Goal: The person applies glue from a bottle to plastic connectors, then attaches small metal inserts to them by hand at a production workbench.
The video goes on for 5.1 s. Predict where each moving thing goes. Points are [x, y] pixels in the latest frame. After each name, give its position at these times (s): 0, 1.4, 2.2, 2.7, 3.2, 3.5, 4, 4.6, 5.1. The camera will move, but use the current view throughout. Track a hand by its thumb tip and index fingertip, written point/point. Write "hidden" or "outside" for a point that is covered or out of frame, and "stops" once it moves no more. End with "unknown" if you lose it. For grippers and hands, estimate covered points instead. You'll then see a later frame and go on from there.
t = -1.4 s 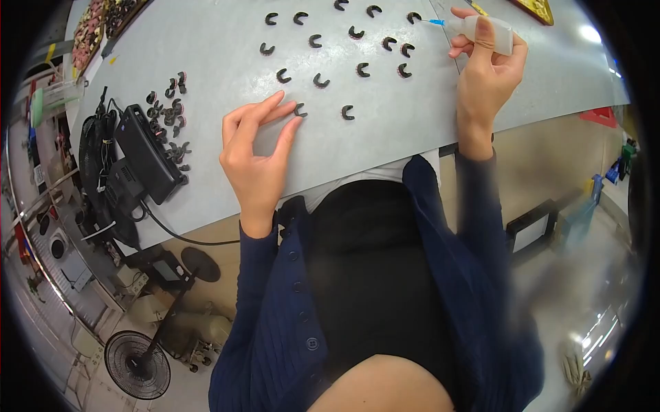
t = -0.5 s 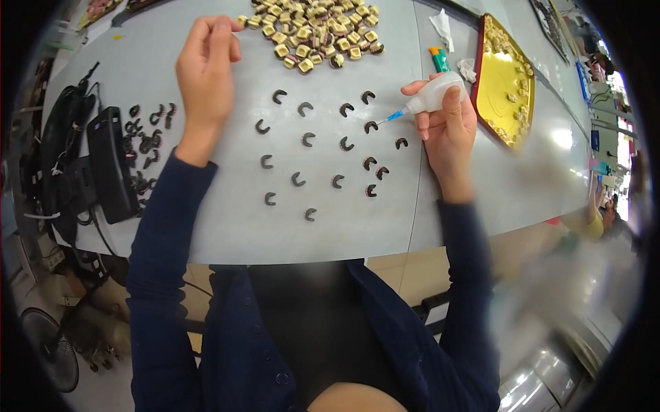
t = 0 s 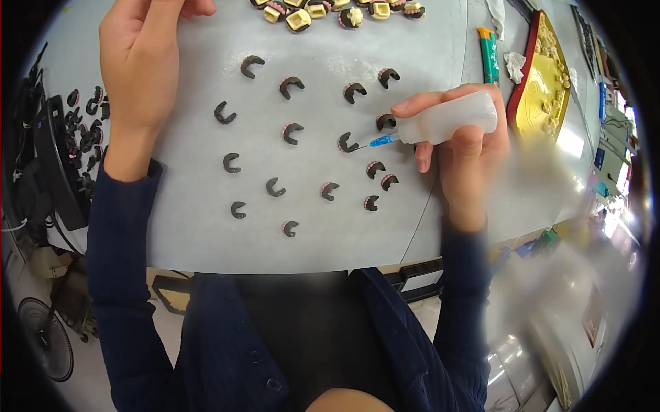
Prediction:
translucent glue bottle with blue needle tip: [449, 117] [471, 111] [481, 115] [486, 120] [494, 103] [489, 98] [495, 99] [478, 106] [462, 102]
right hand: [470, 126]/[452, 99] [497, 121]/[467, 89] [505, 115]/[485, 91] [504, 123]/[488, 95] [517, 109]/[496, 88] [512, 109]/[482, 75] [514, 104]/[496, 88] [497, 124]/[470, 82] [476, 113]/[457, 81]

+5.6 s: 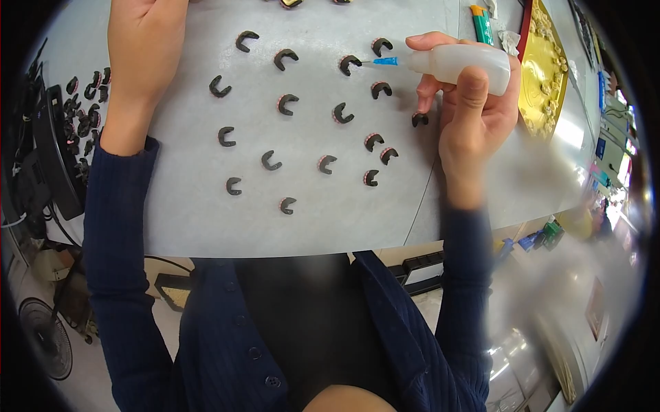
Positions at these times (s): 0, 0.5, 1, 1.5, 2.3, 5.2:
translucent glue bottle with blue needle tip: [466, 67] [460, 71] [389, 69] [386, 70] [390, 68] [328, 61]
right hand: [481, 73]/[460, 49] [480, 85]/[465, 44] [383, 73]/[407, 42] [373, 72]/[400, 43] [375, 67]/[413, 40] [296, 62]/[348, 32]

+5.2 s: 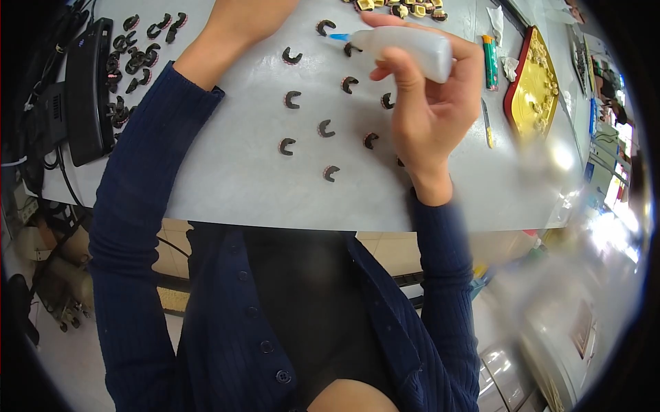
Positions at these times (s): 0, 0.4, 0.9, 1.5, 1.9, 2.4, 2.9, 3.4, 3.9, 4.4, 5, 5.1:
translucent glue bottle with blue needle tip: [407, 50] [412, 46] [416, 46] [467, 46] [566, 107] [494, 84] [503, 97] stops
left hand: outside outside outside outside outside [279, 20]/[286, 18] [232, 104]/[241, 92] [228, 106]/[237, 97] [233, 98]/[241, 95] [243, 111]/[248, 106] [274, 162]/[271, 138] [284, 162]/[283, 135]
right hand: [374, 49]/[412, 38] [382, 40]/[419, 36] [381, 40]/[420, 37] [438, 41]/[457, 37] [536, 84]/[549, 93] [467, 72]/[487, 72] [521, 92]/[535, 102] [519, 36]/[527, 42] [523, 60]/[525, 63] [517, 64]/[519, 59] [521, 66]/[523, 74] [530, 68]/[531, 75]

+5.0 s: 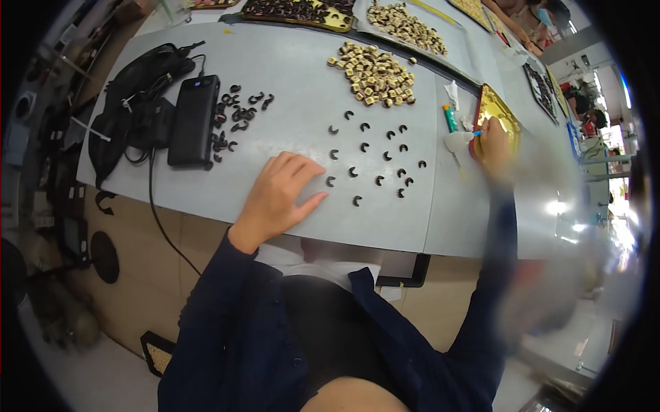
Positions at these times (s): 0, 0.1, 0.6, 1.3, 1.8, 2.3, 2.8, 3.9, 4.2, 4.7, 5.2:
black U-shaped plastic connector: [330, 181] [330, 181] [326, 177] [372, 161] [386, 156] [385, 150] [388, 159] [429, 129] [424, 132] stops
black U-shaped plastic connector: [333, 154] [333, 154] [333, 154] [333, 154] [333, 154] [333, 154] [333, 154] [333, 154] [333, 154] [335, 156] [366, 183]
small pale gold insert: hidden hidden hidden hidden [428, 152] [405, 156] [398, 159] [427, 131] stops
left hand: [320, 193]/[321, 173] [326, 195]/[328, 173] [321, 185]/[326, 170] [364, 167]/[369, 144] [381, 169]/[363, 146] [379, 172]/[361, 141] [381, 178]/[363, 146] [334, 169]/[336, 141] [324, 168]/[323, 147] [328, 161]/[327, 145] [359, 189]/[354, 167]
right hand: [484, 121]/[488, 127] [490, 119]/[494, 125] [468, 166]/[468, 169] [460, 170]/[464, 166] [420, 159]/[423, 142] [401, 167]/[400, 142] [395, 175]/[400, 158] [426, 138]/[426, 121] [426, 137]/[423, 124] [462, 185]/[469, 178] [460, 187]/[467, 184]

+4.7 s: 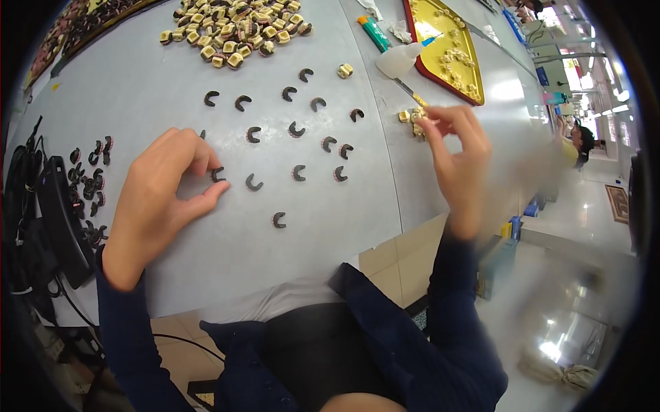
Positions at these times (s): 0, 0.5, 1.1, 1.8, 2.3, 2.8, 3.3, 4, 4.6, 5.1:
black U-shaped plastic connector: [218, 175] [276, 195] [287, 216] [291, 225] [408, 158] [407, 165] [404, 163] [387, 159] stops
black U-shaped plastic connector: [278, 219] [278, 219] [278, 219] [278, 219] [278, 219] [278, 220] [276, 221] [272, 219] [279, 208] [299, 214]
small pale gold insert: hidden [417, 123] [324, 199] [304, 221] [408, 163] [406, 168] [409, 163] [388, 158] stops
small pale gold insert: hidden hidden hidden hidden hidden hidden hidden [427, 119] [387, 188] [310, 224]
left hand: [214, 184]/[194, 171] [274, 204]/[240, 194] [290, 230]/[248, 230] [296, 234]/[250, 241] [288, 241]/[273, 221] [275, 231]/[267, 219] [272, 229]/[267, 218] [264, 229]/[264, 214] [279, 223]/[249, 190] [298, 230]/[250, 208]
right hand: [423, 124]/[431, 111] [420, 124]/[428, 119] [326, 211]/[336, 182] [313, 222]/[316, 202] [400, 165]/[401, 145] [398, 171]/[401, 147] [409, 164]/[398, 148] [421, 124]/[435, 121] [381, 194]/[396, 175] [315, 226]/[323, 211]

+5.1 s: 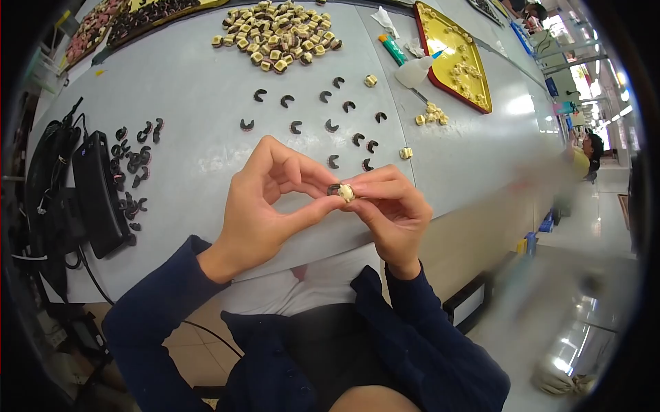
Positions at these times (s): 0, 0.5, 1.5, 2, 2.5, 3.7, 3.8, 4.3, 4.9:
black U-shaped plastic connector: [334, 191] [327, 194] [404, 152] [429, 139] stops
black U-shaped plastic connector: [299, 163] [299, 163] [299, 163] [297, 168] [318, 188] [331, 210] [332, 209] [451, 156] [432, 146]
small pale gold insert: [345, 193] [337, 195] [457, 161] [429, 138] stops
small pale gold insert: hidden hidden [422, 120] [422, 120] [420, 137] [341, 208] [341, 211] [448, 155] [433, 145]
left hand: [333, 202]/[295, 178] [327, 209]/[285, 189] [287, 171]/[275, 154] [295, 175]/[289, 161] [318, 200]/[303, 183] [335, 230]/[315, 205] [335, 230]/[318, 200] [321, 172]/[324, 149] [326, 170]/[330, 149]
right hand: [347, 203]/[355, 187] [344, 210]/[348, 196] [455, 160]/[452, 149] [433, 129]/[439, 119] [423, 147]/[420, 131] [346, 213]/[341, 195] [349, 214]/[339, 190] [446, 159]/[449, 147] [442, 120]/[448, 112]

